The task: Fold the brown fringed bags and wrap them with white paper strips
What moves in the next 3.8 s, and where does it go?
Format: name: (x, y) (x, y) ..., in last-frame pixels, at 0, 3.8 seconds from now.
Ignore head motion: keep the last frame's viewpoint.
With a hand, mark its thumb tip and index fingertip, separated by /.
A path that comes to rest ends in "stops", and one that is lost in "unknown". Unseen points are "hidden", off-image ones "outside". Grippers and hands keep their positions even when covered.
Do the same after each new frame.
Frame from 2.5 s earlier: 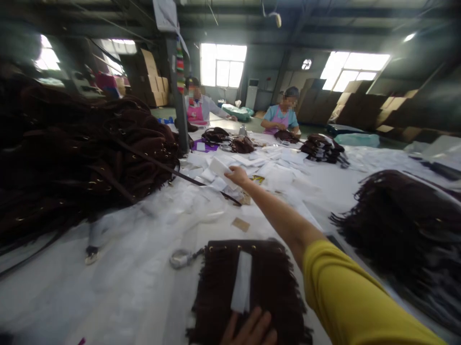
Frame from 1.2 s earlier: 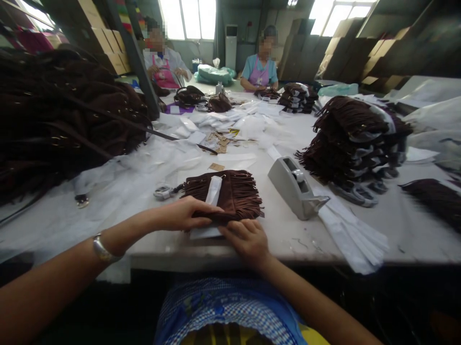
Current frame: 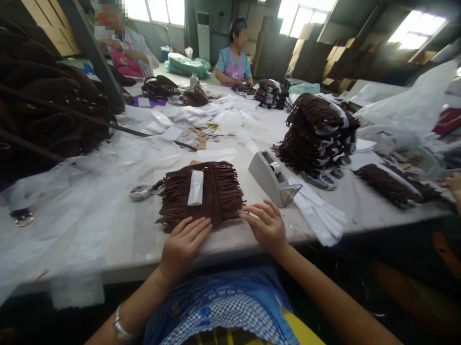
brown fringed bag with wrapped strap: (202, 195) (193, 197)
right hand: (251, 217)/(241, 216) (206, 200)/(206, 212)

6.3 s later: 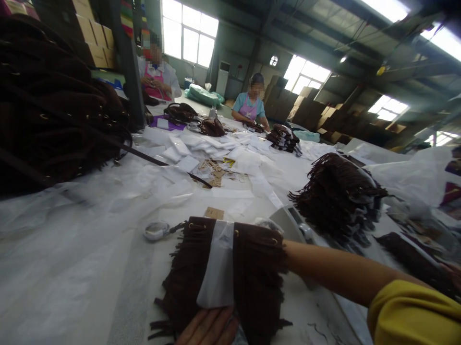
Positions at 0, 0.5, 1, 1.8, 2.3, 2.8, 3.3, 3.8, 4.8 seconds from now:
brown fringed bag with wrapped strap: (227, 276) (223, 272) (223, 254) (227, 251) (227, 251) (225, 252) (227, 251) (232, 253) (231, 263)
white paper strip: (218, 265) (209, 259) (232, 271) (231, 259) (231, 258) (229, 250) (234, 248) (235, 255) (231, 253)

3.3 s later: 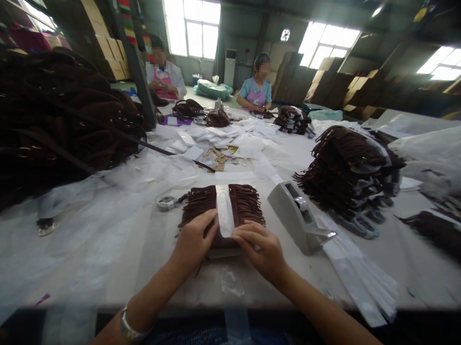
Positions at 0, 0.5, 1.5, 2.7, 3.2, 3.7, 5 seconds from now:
white paper strip: (225, 211) (226, 216) (226, 217) (225, 220) (224, 221) (223, 229) (225, 227)
left hand: (216, 223)/(220, 211) (216, 225)/(221, 217) (223, 257)/(229, 236) (216, 258)/(228, 241) (215, 259)/(227, 241) (216, 269)/(227, 254) (223, 247)/(221, 233)
right hand: (239, 238)/(234, 238) (232, 247)/(227, 246) (249, 309)/(231, 292) (233, 325)/(223, 318) outside (238, 334)/(223, 321) (219, 203)/(223, 197)

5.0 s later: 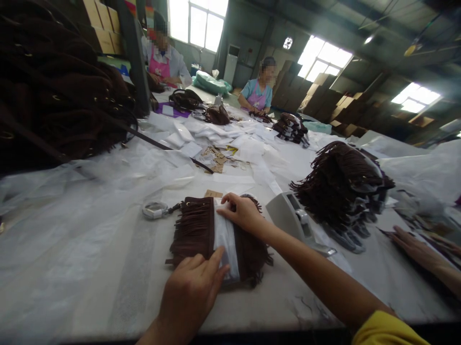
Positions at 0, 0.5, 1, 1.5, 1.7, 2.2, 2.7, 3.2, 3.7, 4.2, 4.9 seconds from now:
left hand: (225, 266)/(224, 248) (223, 258)/(223, 246) (219, 257)/(232, 238) (217, 257)/(233, 234) (222, 257)/(233, 233) (227, 264)/(235, 234) (227, 266)/(235, 234) (227, 263)/(233, 234) (216, 262)/(232, 237) (219, 265)/(232, 237) (227, 288)/(238, 267)
right hand: (219, 211)/(223, 204) (216, 209)/(218, 203) (216, 204)/(216, 197) (286, 203)/(284, 198) (324, 229)/(319, 230) (340, 245)/(332, 244) (338, 267)/(330, 267) (326, 271)/(318, 270) (228, 215)/(231, 215) (219, 209)/(222, 199) (241, 257)/(232, 230)

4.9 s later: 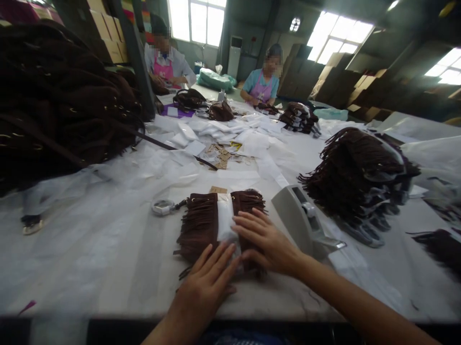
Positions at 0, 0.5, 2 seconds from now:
brown fringed bag with wrapped strap: (222, 228) (222, 228) (227, 240)
white paper strip: (227, 224) (227, 224) (228, 234)
right hand: (242, 249)/(232, 224) (257, 281)/(248, 265) (249, 209)/(247, 208)

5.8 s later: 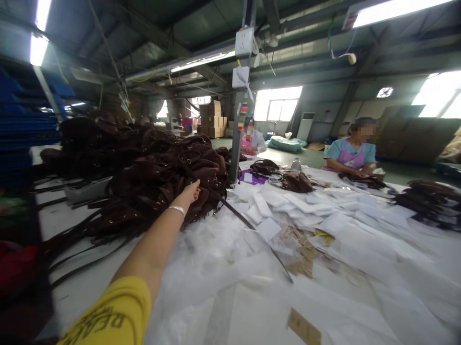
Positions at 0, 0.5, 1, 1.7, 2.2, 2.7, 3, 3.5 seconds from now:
brown fringed bag with loose strap: (207, 182) (207, 178) (206, 168) (200, 188) (319, 209) (369, 310) outside outside

